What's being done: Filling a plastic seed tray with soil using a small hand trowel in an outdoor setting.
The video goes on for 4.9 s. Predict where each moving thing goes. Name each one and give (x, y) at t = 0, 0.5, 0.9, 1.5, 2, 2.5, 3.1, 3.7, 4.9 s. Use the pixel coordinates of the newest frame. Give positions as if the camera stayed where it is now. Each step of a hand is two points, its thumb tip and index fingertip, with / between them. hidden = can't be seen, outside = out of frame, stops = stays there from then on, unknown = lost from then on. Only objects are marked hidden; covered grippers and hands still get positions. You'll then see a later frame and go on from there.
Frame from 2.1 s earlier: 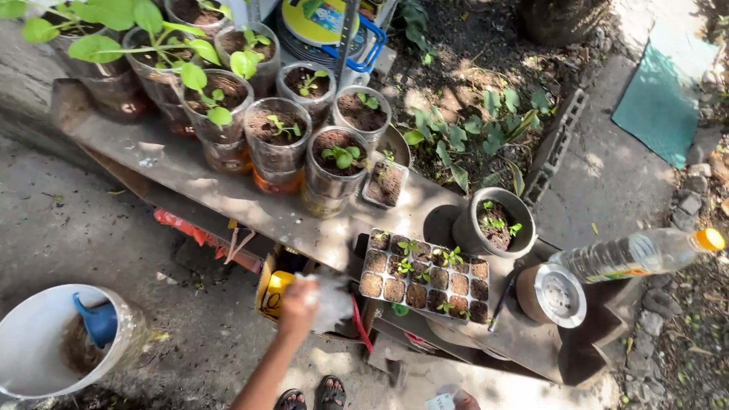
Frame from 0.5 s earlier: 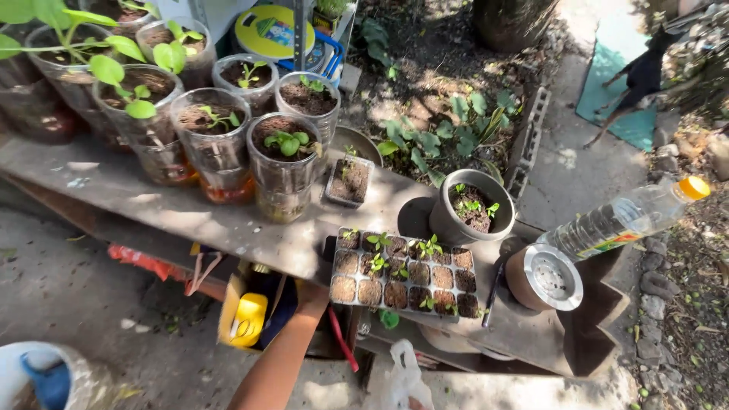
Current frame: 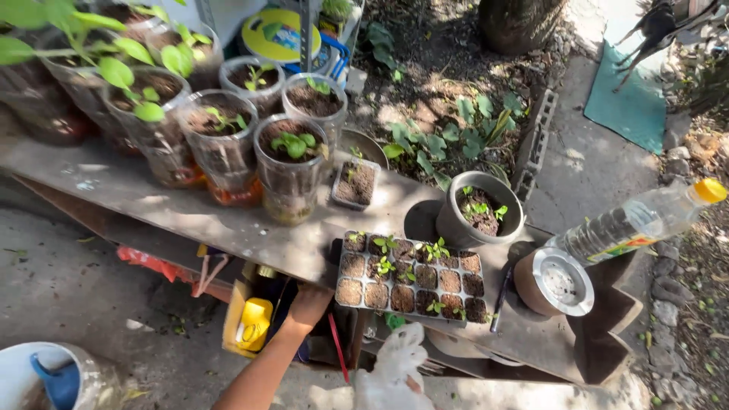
bundle of black plastic bags tied with green string: hidden hidden (293, 295) (299, 315) (215, 364) outside hidden hidden hidden
clear plastic bag with white label: hidden hidden (349, 378) (368, 396) (349, 398) outside hidden hidden hidden
crumpled white plastic bag: hidden (351, 351) (327, 324) (325, 319) (325, 319) (325, 319) hidden hidden hidden
left hand: (322, 294)/(336, 281) (312, 294)/(319, 289) (276, 305)/(275, 299) (291, 331)/(298, 315) (199, 378)/(214, 363) outside unknown

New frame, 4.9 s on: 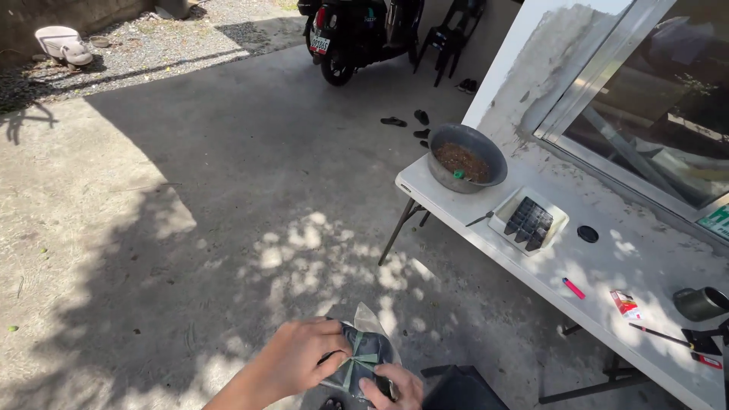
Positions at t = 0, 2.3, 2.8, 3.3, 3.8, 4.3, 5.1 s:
bundle of black plastic bags tied with green string: (358, 360) hidden hidden (518, 158) (490, 184) stops
clear plastic bag with white label: (369, 325) hidden (521, 173) stops
right hand: (365, 393)/(364, 374) (574, 126)/(581, 135) (574, 99)/(580, 99) (531, 153)/(536, 157) (494, 185)/(495, 183) stops

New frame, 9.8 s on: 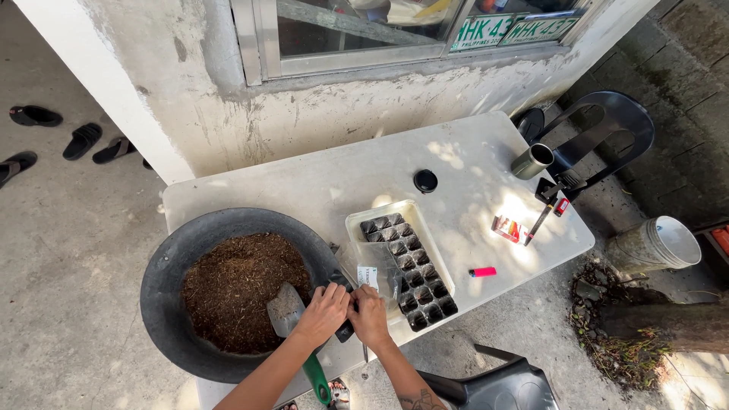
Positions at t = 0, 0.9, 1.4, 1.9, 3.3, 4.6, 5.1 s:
bundle of black plastic bags tied with green string: (345, 309) (345, 310) (344, 310) (344, 308) (338, 312) (340, 317) (341, 326)
left hand: (340, 301)/(340, 305) (344, 310)/(342, 301) (339, 312)/(340, 304) (341, 309)/(341, 306) (335, 310)/(333, 309) (324, 312)/(341, 295) (338, 311)/(338, 310)

